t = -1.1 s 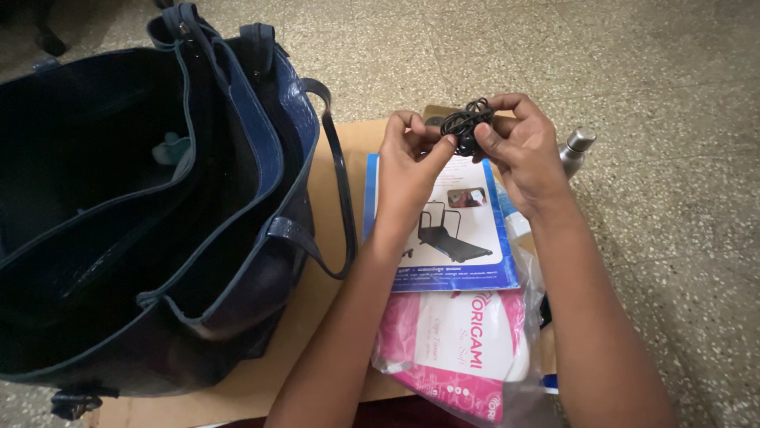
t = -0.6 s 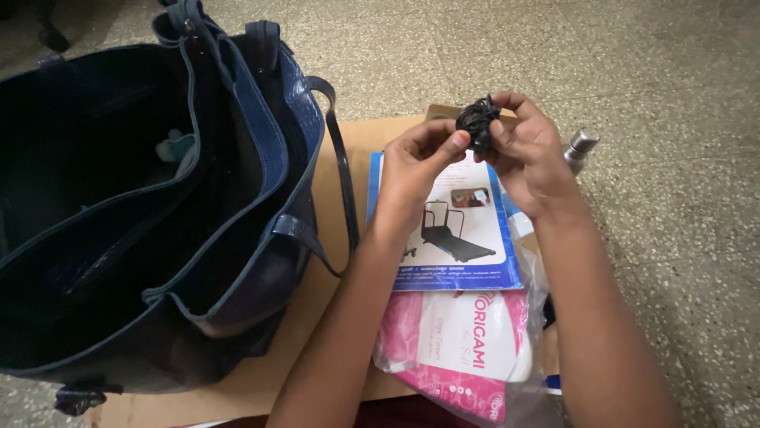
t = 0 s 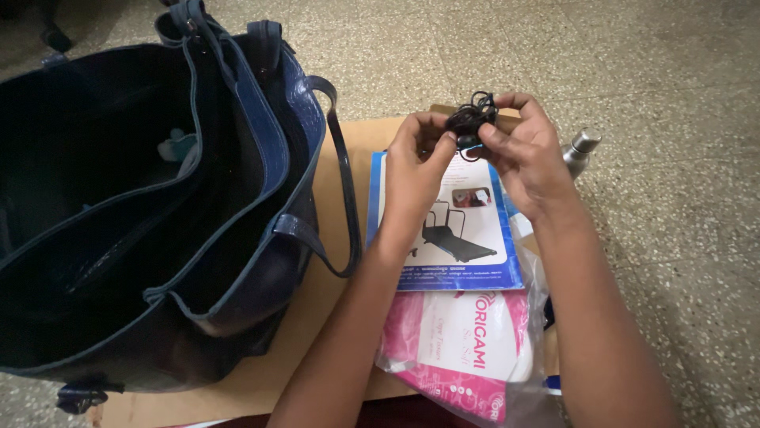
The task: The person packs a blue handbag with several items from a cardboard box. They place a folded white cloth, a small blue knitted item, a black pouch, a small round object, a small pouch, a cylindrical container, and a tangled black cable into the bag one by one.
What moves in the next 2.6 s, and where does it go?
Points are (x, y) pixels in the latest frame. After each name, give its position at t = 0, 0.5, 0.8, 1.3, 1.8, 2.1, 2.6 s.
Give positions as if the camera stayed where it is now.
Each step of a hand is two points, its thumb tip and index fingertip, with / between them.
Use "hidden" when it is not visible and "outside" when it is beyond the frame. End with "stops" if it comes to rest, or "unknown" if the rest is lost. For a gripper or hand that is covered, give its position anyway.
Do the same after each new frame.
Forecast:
tangled black earphone cable: (470, 122) (463, 125) (469, 128) (466, 123) (457, 132) (467, 131) (476, 138)
left hand: (453, 135)/(448, 123) (444, 132)/(445, 110) (448, 132)/(458, 119) (443, 128)/(454, 127) (436, 126)/(432, 106) (451, 128)/(456, 113) (462, 141)/(456, 116)
right hand: (485, 128)/(496, 98) (476, 141)/(462, 122) (484, 137)/(467, 125) (482, 124)/(470, 117) (482, 130)/(478, 105) (485, 124)/(482, 99) (465, 150)/(462, 105)

